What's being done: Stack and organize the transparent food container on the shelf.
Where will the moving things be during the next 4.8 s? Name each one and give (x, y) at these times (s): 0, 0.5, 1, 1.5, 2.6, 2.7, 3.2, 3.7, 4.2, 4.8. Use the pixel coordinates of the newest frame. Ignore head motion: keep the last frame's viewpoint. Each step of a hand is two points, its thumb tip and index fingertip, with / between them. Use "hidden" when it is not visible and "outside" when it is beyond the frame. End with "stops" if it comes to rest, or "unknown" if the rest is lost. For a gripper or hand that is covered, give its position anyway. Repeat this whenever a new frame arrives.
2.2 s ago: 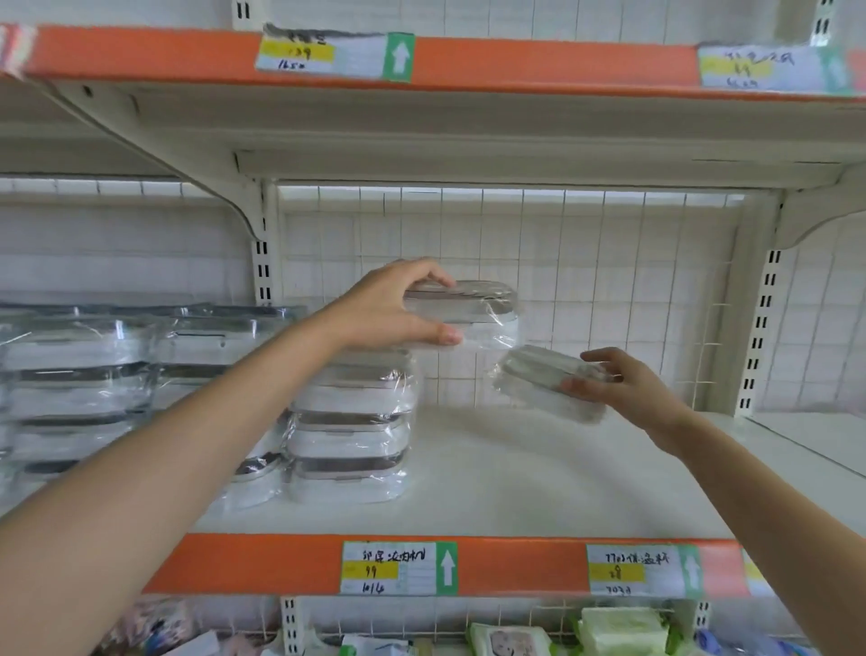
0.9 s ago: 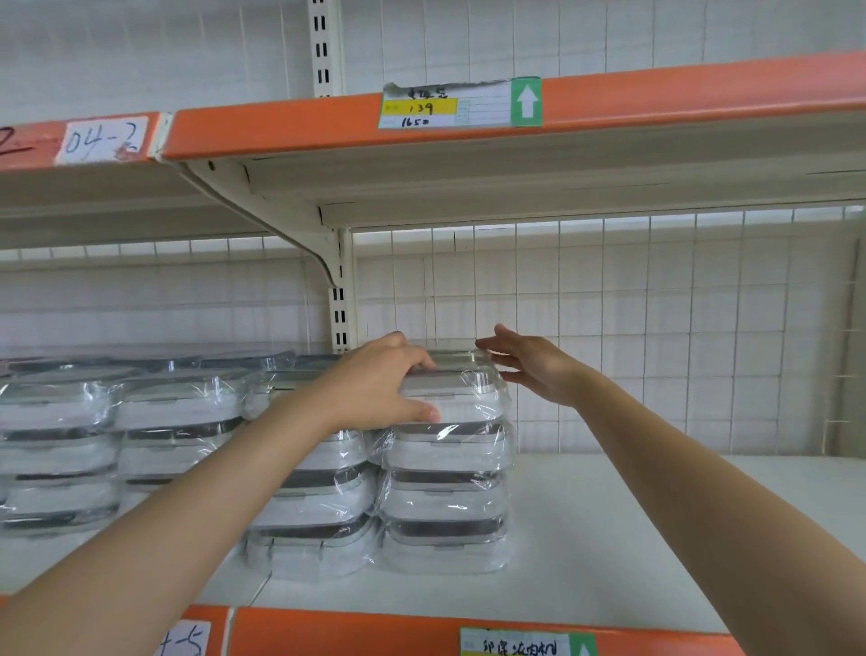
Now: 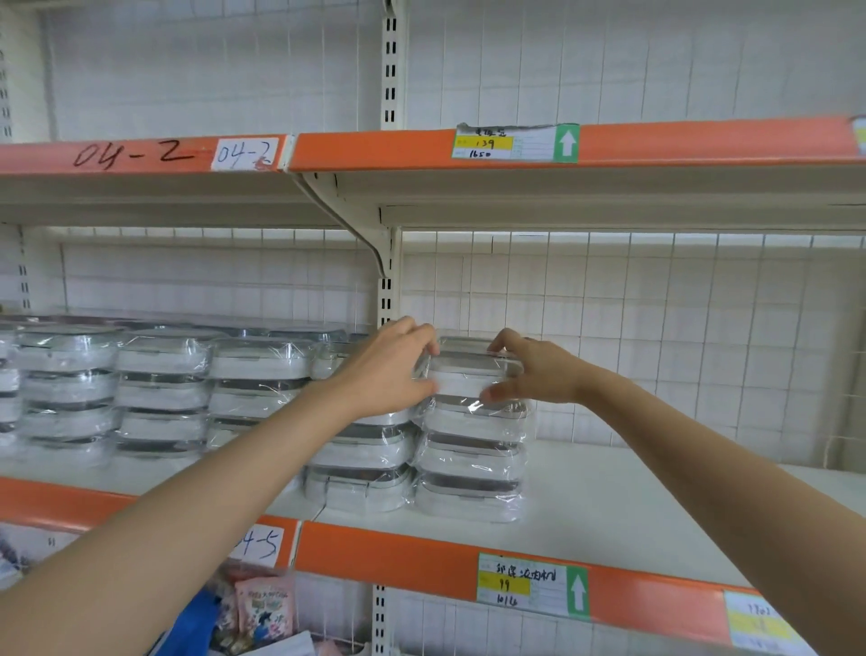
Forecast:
wrapped clear container with brown lid: (472, 375) (588, 385) (611, 399) (495, 381) (489, 379) (489, 378) (492, 378) (493, 378) (487, 378) (479, 376)
wrapped clear container with green lid: (470, 345) (470, 345) (470, 345) (470, 345) (603, 443) (609, 441) (608, 464) (573, 393) (505, 328) (486, 351)
left hand: (443, 384)/(441, 350) (499, 430)/(490, 355) (503, 437)/(487, 368) (516, 398)/(515, 347) (502, 393)/(498, 365) (502, 394)/(497, 364) (504, 394)/(499, 365) (506, 396)/(501, 364) (505, 392)/(501, 359) (498, 402)/(482, 341)
right hand: (479, 395)/(488, 353) (595, 402)/(610, 370) (620, 410)/(638, 385) (530, 349)/(510, 351) (621, 416)/(623, 438) (631, 411)/(627, 428) (612, 426)/(637, 449) (575, 379)/(604, 364) (522, 322)/(537, 308) (488, 348)/(484, 341)

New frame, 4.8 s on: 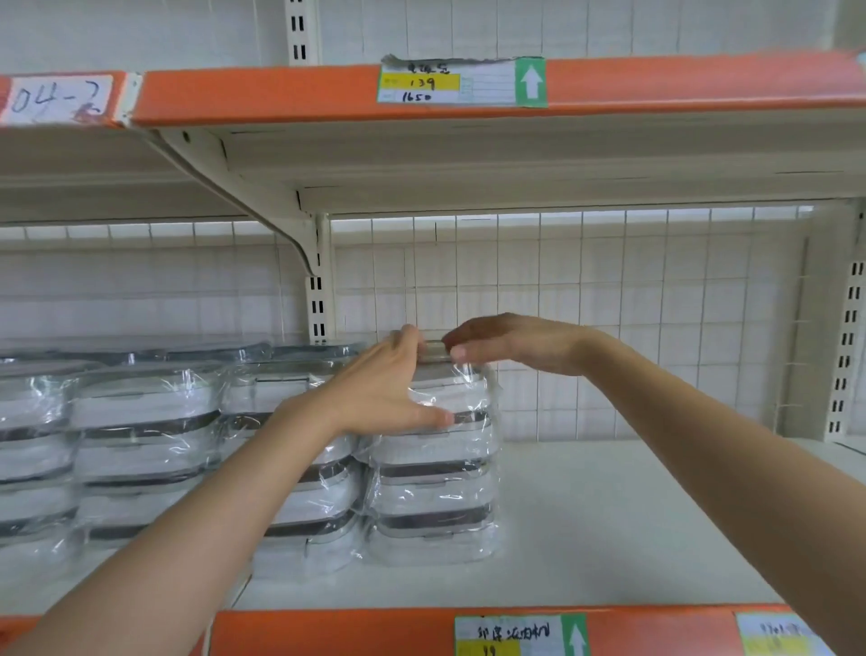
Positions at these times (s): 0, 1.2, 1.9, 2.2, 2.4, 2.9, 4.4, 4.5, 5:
wrapped clear container with brown lid: (436, 388) (627, 450) (617, 447) (619, 447) (637, 382) outside (701, 133) (698, 136) (678, 144)
wrapped clear container with brown lid: (432, 444) (500, 440) (463, 417) (424, 435) (368, 374) outside (572, 171) (571, 174) (569, 180)
left hand: (461, 419)/(436, 345) (532, 483)/(484, 389) (482, 465)/(434, 363) (444, 503)/(375, 364) (362, 440)/(314, 308) outside (574, 178)/(557, 161) (565, 182)/(556, 163) (560, 190)/(559, 165)
right hand: (444, 354)/(437, 344) (610, 488)/(642, 450) (586, 484)/(644, 465) (583, 508)/(653, 466) (598, 462)/(669, 415) outside (705, 162)/(709, 147) (707, 165)/(700, 151) (708, 173)/(657, 158)

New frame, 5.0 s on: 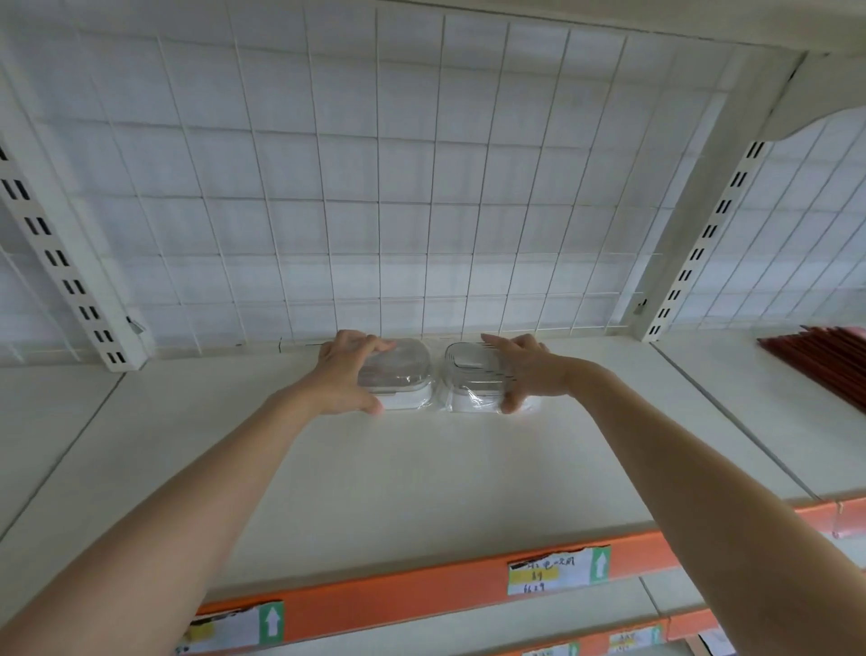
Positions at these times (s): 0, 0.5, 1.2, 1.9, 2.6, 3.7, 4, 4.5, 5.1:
wrapped clear container with brown lid: (395, 375) (425, 324) (492, 347) (485, 339) stops
wrapped clear container with brown lid: (286, 578) (286, 578) (286, 578) (286, 578) (286, 578) (286, 578) (286, 578) (286, 578) (292, 611)
left hand: (379, 406)/(392, 343) (424, 361)/(396, 298) (476, 389)/(459, 310) (453, 377)/(437, 343) (373, 476)/(359, 448) outside outside outside outside
right hand: (498, 408)/(484, 334) (502, 401)/(510, 324) (517, 362)/(502, 318) (514, 343)/(500, 316) (426, 449)/(402, 412) outside outside (278, 648)/(275, 585) outside/(276, 615)

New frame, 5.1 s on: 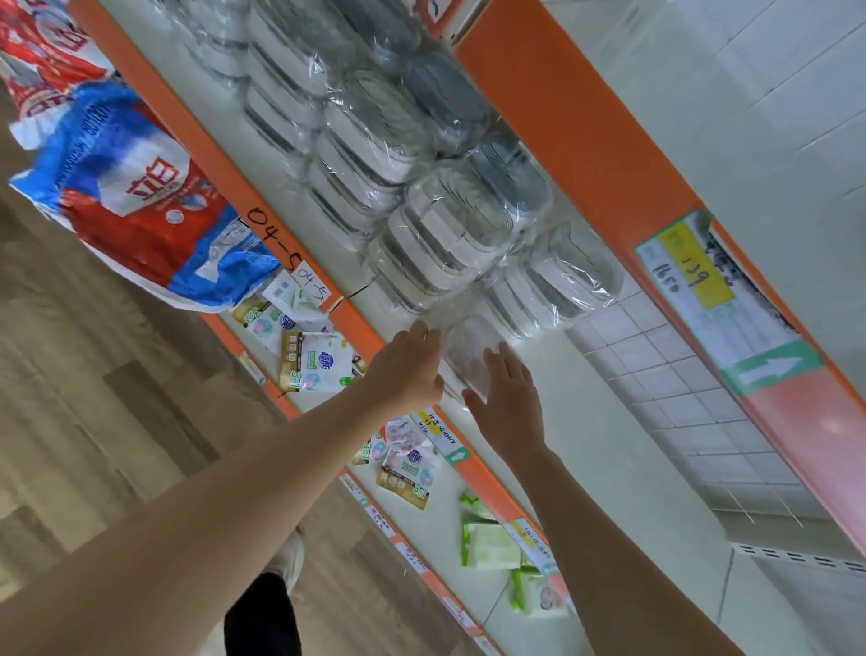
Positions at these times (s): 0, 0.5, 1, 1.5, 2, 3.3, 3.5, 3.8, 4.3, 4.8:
wrapped clear container with brown lid: (472, 354) (472, 360) (504, 395) (525, 444) (448, 437) outside outside outside outside outside
wrapped clear container with brown lid: hidden hidden (466, 402) (477, 391) (351, 390) outside outside outside outside outside
left hand: (438, 370)/(439, 337) (430, 387)/(441, 342) (456, 407)/(493, 346) (448, 401)/(494, 365) (311, 428)/(380, 346) outside outside outside outside outside
right hand: (466, 385)/(485, 345) (455, 396)/(509, 351) (481, 425)/(530, 409) (492, 465)/(546, 452) (406, 490)/(489, 444) outside outside outside outside outside

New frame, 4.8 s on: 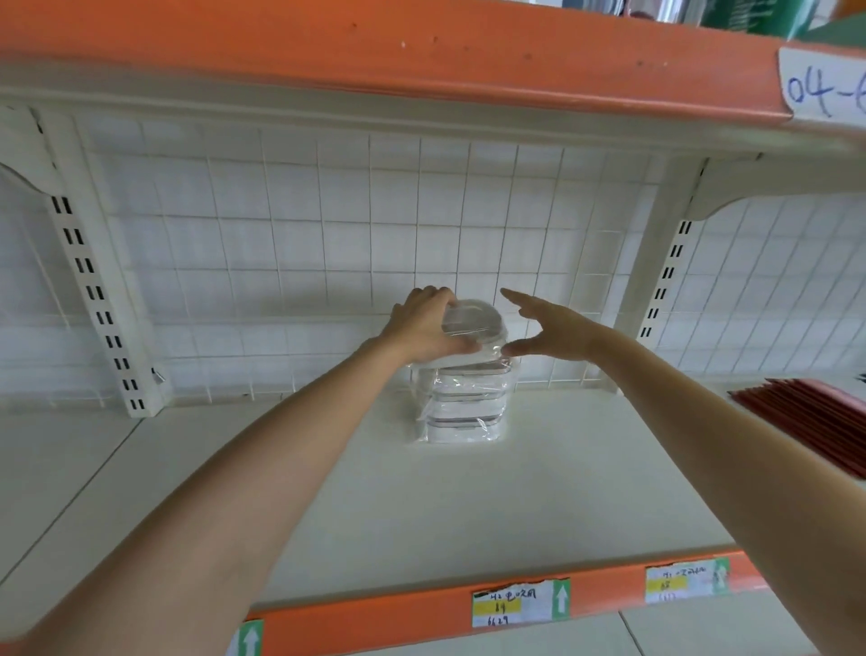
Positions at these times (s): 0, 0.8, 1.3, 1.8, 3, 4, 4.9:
wrapped clear container with brown lid: (463, 403) (463, 403) (463, 403) (470, 402) (465, 385) stops
wrapped clear container with brown lid: (464, 373) (464, 373) (464, 373) (466, 371) (467, 350) stops
wrapped clear container with green lid: (274, 581) (274, 581) (274, 581) (274, 581) (274, 581) (274, 581) (287, 597)
wrapped clear container with green lid: (277, 599) (277, 599) (277, 599) (277, 599) (277, 599) (277, 599) (283, 634)
wrapped clear container with green lid: (280, 615) (280, 615) (280, 615) (280, 615) (280, 615) (280, 615) (289, 650)
left hand: (483, 345)/(459, 305) (458, 371)/(433, 330) (456, 356)/(443, 340) (457, 396)/(433, 372) (245, 605)/(253, 581) outside (258, 647)/(242, 609)
right hand: (500, 349)/(503, 287) (501, 368)/(506, 319) (498, 358)/(513, 308) (484, 401)/(496, 375) (452, 497)/(434, 486) outside (295, 643)/(325, 611)

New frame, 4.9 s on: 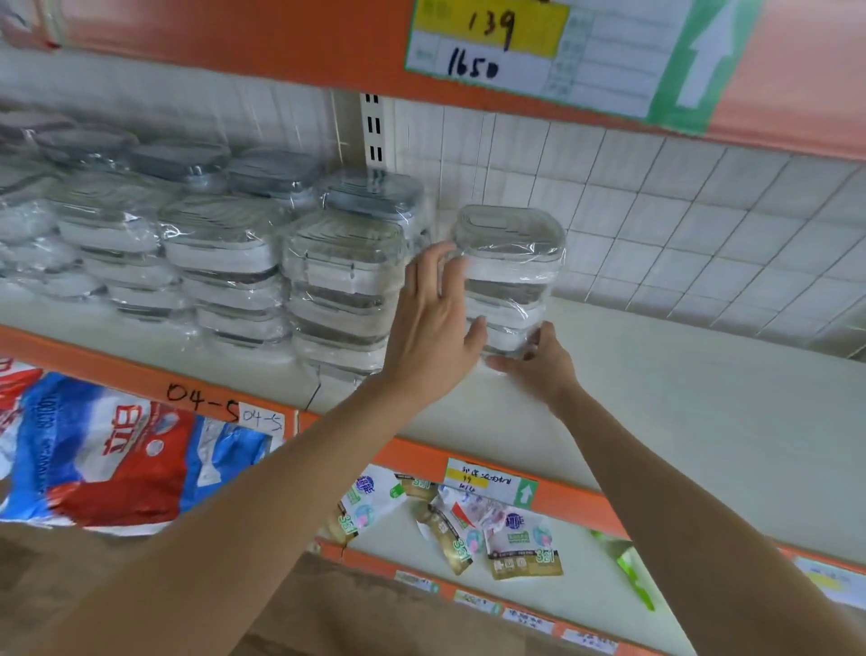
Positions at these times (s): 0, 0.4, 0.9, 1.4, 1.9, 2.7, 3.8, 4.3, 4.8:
wrapped clear container with green lid: (507, 243) (554, 329) (613, 369) (613, 374) (665, 407) (531, 452) outside outside outside
wrapped clear container with green lid: (505, 291) (551, 388) (591, 425) (544, 395) (559, 397) (290, 456) outside outside outside
wrapped clear container with green lid: (503, 321) (547, 423) (593, 412) stops
wrapped clear container with green lid: (502, 345) (536, 453) (571, 456) stops
left hand: (472, 322)/(458, 271) (521, 375)/(525, 320) (542, 397)/(561, 371) (544, 431)/(531, 334) (552, 446)/(547, 334) (290, 552)/(272, 343) outside outside outside
right hand: (485, 361)/(522, 344) (522, 457)/(567, 409) (601, 447)/(664, 333) (603, 449)/(667, 357) (629, 470)/(696, 413) (486, 593)/(570, 440) outside outside outside

